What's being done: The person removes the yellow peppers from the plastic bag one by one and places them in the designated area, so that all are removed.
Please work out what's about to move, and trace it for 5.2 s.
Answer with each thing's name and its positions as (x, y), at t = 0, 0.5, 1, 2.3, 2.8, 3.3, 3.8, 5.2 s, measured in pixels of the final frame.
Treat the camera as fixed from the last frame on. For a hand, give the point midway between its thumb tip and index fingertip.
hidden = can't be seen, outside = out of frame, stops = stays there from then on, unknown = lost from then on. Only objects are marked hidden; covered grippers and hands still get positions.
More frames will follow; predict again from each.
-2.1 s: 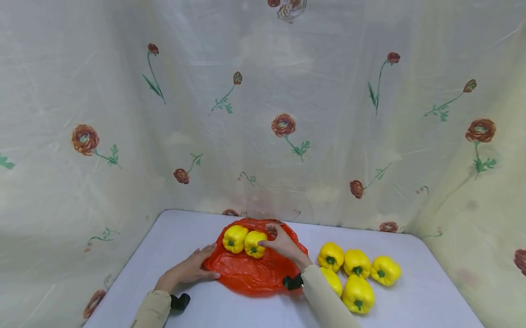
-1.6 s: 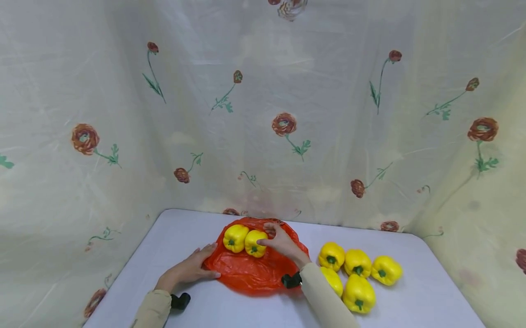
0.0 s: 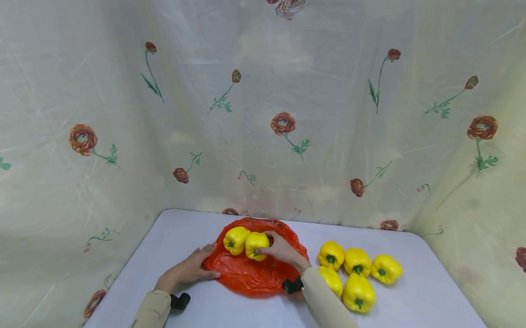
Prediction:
yellow bell pepper: (257, 246) (260, 246) (268, 249) (316, 262) (345, 275) (374, 283) (395, 290) (393, 303)
right hand: (265, 237) (268, 236) (274, 238) (319, 251) (345, 263) (372, 271) (392, 276) (388, 288)

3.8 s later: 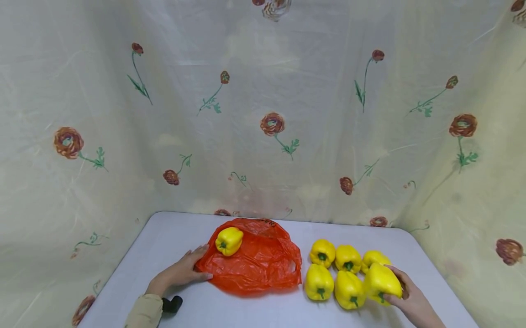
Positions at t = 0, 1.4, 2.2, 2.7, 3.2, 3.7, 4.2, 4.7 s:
yellow bell pepper: (382, 284) (380, 297) stops
right hand: (381, 271) (378, 283) unknown

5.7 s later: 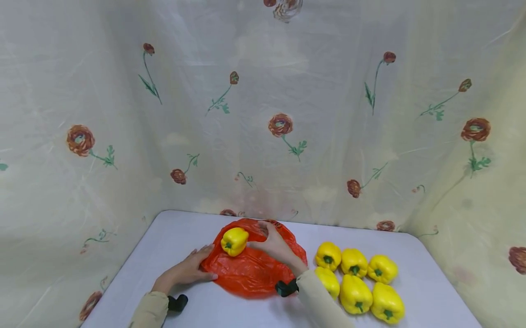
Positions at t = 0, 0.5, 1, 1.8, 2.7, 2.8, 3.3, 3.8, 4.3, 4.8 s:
yellow bell pepper: (234, 241) (234, 241) (234, 242) (234, 242) (236, 243) (237, 243) (238, 246) (241, 251) (249, 258) (260, 266)
right hand: (259, 228) (255, 228) (250, 230) (247, 234) (248, 235) (248, 235) (250, 237) (252, 241) (259, 246) (268, 254)

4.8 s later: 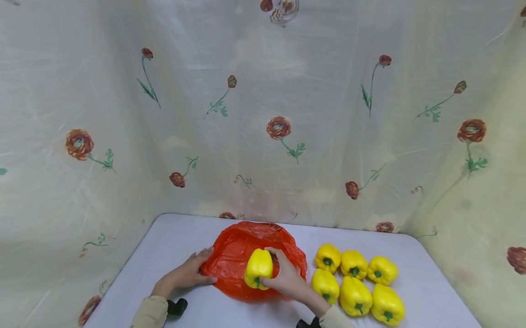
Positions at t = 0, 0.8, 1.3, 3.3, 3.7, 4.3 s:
yellow bell pepper: (259, 269) (305, 278) (343, 282) (416, 298) (414, 300) hidden
right hand: (267, 257) (310, 265) (345, 267) (419, 284) (415, 286) unknown

